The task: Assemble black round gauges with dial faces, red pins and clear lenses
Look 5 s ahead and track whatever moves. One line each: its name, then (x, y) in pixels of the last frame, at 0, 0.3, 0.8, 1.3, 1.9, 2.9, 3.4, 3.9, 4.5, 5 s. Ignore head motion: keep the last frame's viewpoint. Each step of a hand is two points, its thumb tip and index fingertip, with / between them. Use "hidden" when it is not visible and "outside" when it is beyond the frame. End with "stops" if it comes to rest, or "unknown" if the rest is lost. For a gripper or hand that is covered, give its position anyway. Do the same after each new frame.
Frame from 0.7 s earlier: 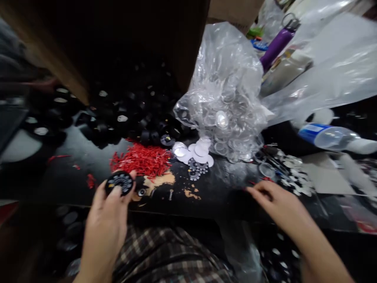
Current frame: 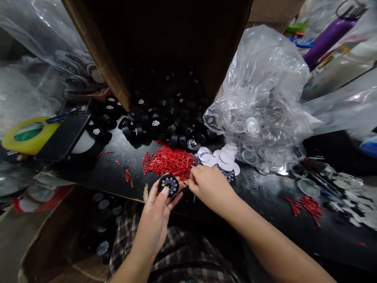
black round gauge housing: (168, 186) (172, 186) (176, 187) (187, 188) (186, 193) (192, 187) (192, 185) (193, 188) (189, 198) hidden
red pointer pin: hidden (190, 181) (194, 186) (188, 191) hidden (192, 187) (192, 186) (192, 188) hidden hidden
clear round lens: hidden hidden hidden hidden hidden hidden (247, 153) (193, 186) (189, 195) hidden
left hand: (169, 185)/(170, 177) (170, 185)/(173, 178) (176, 185)/(183, 181) (185, 188)/(184, 175) (189, 198)/(190, 186) (186, 188)/(188, 177) (185, 184)/(190, 176) (187, 184)/(193, 175) (196, 202)/(196, 183) (116, 163)/(121, 147)
right hand: (192, 178)/(193, 181) (194, 180)/(194, 182) (198, 188)/(195, 189) (196, 193)/(195, 199) (196, 199)/(198, 210) (240, 160)/(233, 160) (247, 159)/(245, 160) (206, 186)/(194, 172) (193, 176)/(192, 195) (171, 204)/(172, 215)

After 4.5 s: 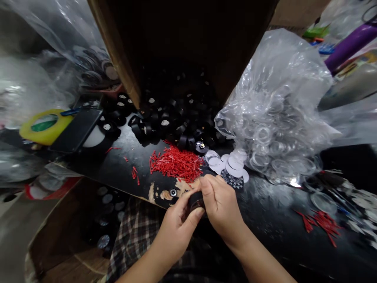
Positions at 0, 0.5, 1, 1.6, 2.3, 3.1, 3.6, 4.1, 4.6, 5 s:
black round gauge housing: hidden hidden (128, 138) (190, 196) (195, 200) (201, 197) (184, 196) (183, 189) (186, 184) (194, 190)
black numbered dial face: hidden hidden hidden (237, 170) (211, 188) (204, 201) (186, 196) (185, 189) (187, 184) (195, 192)
left hand: (203, 207)/(204, 187) (126, 160)/(132, 145) (132, 142)/(124, 137) (182, 188)/(191, 184) (183, 192)/(195, 185) (202, 198)/(204, 185) (186, 197)/(187, 187) (182, 187)/(185, 179) (186, 184)/(183, 171) (196, 194)/(197, 183)
right hand: (202, 180)/(200, 199) (178, 206)/(178, 218) (233, 171)/(231, 166) (235, 174)/(236, 165) (213, 187)/(215, 186) (208, 192)/(207, 192) (207, 180)/(202, 181) (204, 182)/(205, 185) (202, 192)/(199, 198) (202, 193)/(202, 201)

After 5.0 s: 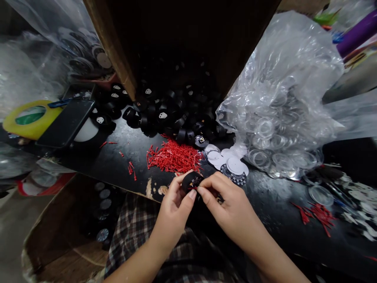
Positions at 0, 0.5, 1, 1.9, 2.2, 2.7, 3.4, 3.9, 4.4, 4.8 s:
black round gauge housing: (192, 185) (191, 190) (195, 186) (211, 189) (197, 186) (199, 201) hidden hidden hidden hidden
black round gauge housing: (163, 116) (163, 116) (163, 116) (163, 116) (163, 116) (163, 116) (163, 116) (159, 119) (153, 121) (182, 177)
black numbered dial face: (194, 187) hidden hidden (211, 189) (198, 186) hidden hidden hidden hidden hidden
black numbered dial face: hidden hidden hidden hidden hidden hidden hidden (239, 163) (235, 167) (209, 181)
red pointer pin: (194, 188) (195, 187) (196, 185) (211, 188) hidden hidden hidden hidden hidden hidden
clear round lens: hidden hidden hidden (230, 172) (198, 183) (199, 198) hidden hidden hidden hidden
left hand: (195, 189)/(195, 178) (192, 194)/(194, 182) (193, 188)/(193, 175) (201, 185)/(211, 182) (194, 181)/(201, 177) (204, 207)/(205, 188) (164, 119)/(161, 107) (162, 121)/(161, 112) (156, 125)/(152, 118) (172, 172)/(182, 164)
right hand: (201, 188)/(200, 196) (199, 194)/(202, 207) (203, 188)/(200, 193) (242, 174)/(234, 165) (206, 197)/(195, 183) (202, 180)/(203, 198) (196, 195)/(194, 206) (232, 167)/(232, 160) (236, 165)/(234, 164) (218, 181)/(210, 174)

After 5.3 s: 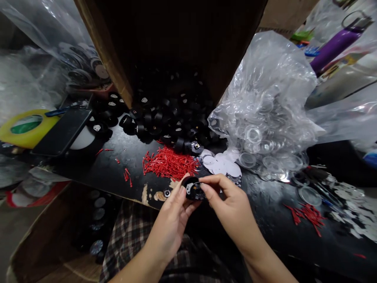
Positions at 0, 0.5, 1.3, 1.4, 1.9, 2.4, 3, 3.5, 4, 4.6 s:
black round gauge housing: (191, 188) (194, 194) (164, 195) (164, 193) (176, 190) (172, 187) (186, 191) (187, 193) (189, 192) (198, 193)
black numbered dial face: (197, 191) (197, 198) (165, 195) (165, 193) (177, 190) (173, 187) (188, 192) hidden hidden (200, 193)
red pointer pin: hidden hidden hidden hidden (191, 187) (189, 189) (188, 195) (188, 197) (193, 195) (199, 194)
left hand: (183, 185)/(190, 176) (192, 193)/(194, 180) (165, 193)/(167, 184) (162, 192)/(165, 183) (175, 190)/(180, 183) (172, 187)/(172, 175) (189, 195)/(189, 180) (188, 197)/(191, 184) (183, 191)/(186, 184) (192, 191)/(197, 182)
right hand: (205, 184)/(199, 182) (200, 187)/(202, 190) (184, 184)/(186, 186) (182, 183)/(185, 185) (191, 189)/(192, 193) (194, 191)/(193, 195) (195, 194)/(195, 203) (194, 199)/(200, 212) (196, 192)/(194, 198) (247, 165)/(247, 154)

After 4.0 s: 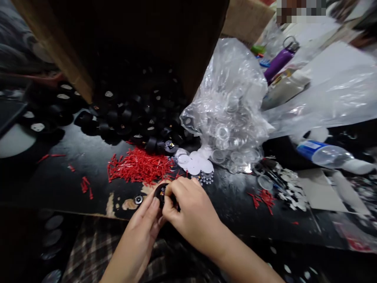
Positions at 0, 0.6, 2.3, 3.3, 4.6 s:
black round gauge housing: (163, 196) (172, 196) hidden hidden hidden
black round gauge housing: hidden hidden hidden (155, 203) (170, 199)
black numbered dial face: hidden hidden hidden (196, 166) (173, 203)
left hand: (156, 196)/(161, 187) (166, 194)/(172, 184) (124, 157)/(126, 149) (144, 196)/(154, 190) (163, 200)/(169, 186)
right hand: (170, 195)/(168, 202) (219, 162)/(219, 152) unknown

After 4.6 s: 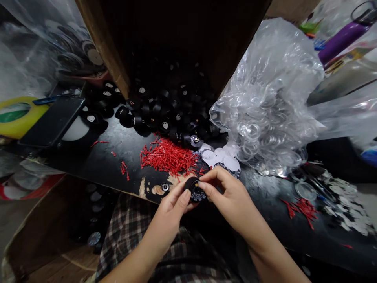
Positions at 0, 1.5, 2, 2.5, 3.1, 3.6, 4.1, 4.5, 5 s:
black round gauge housing: (195, 189) (156, 191) (164, 181) (183, 186) (184, 187) (188, 183) (202, 178) (200, 172) (204, 189)
black numbered dial face: (198, 193) (157, 191) (166, 181) (184, 187) (185, 187) (195, 182) (203, 178) (200, 172) hidden
red pointer pin: hidden hidden (183, 188) (185, 189) (184, 188) (193, 183) (202, 178) hidden hidden
clear round lens: hidden hidden hidden hidden hidden hidden (246, 152) (200, 170) (204, 186)
left hand: (189, 189)/(194, 177) (156, 191)/(157, 180) (167, 182)/(167, 168) (184, 190)/(185, 178) (185, 189)/(188, 177) (185, 184)/(187, 178) (197, 172)/(203, 169) (193, 168)/(202, 169) (210, 193)/(210, 172)
right hand: (202, 183)/(201, 185) (180, 180)/(182, 184) (187, 189)/(186, 193) (190, 189)/(191, 198) (194, 193)/(196, 203) (196, 184)/(194, 188) (250, 155)/(247, 146) (206, 183)/(199, 167) (210, 164)/(207, 182)

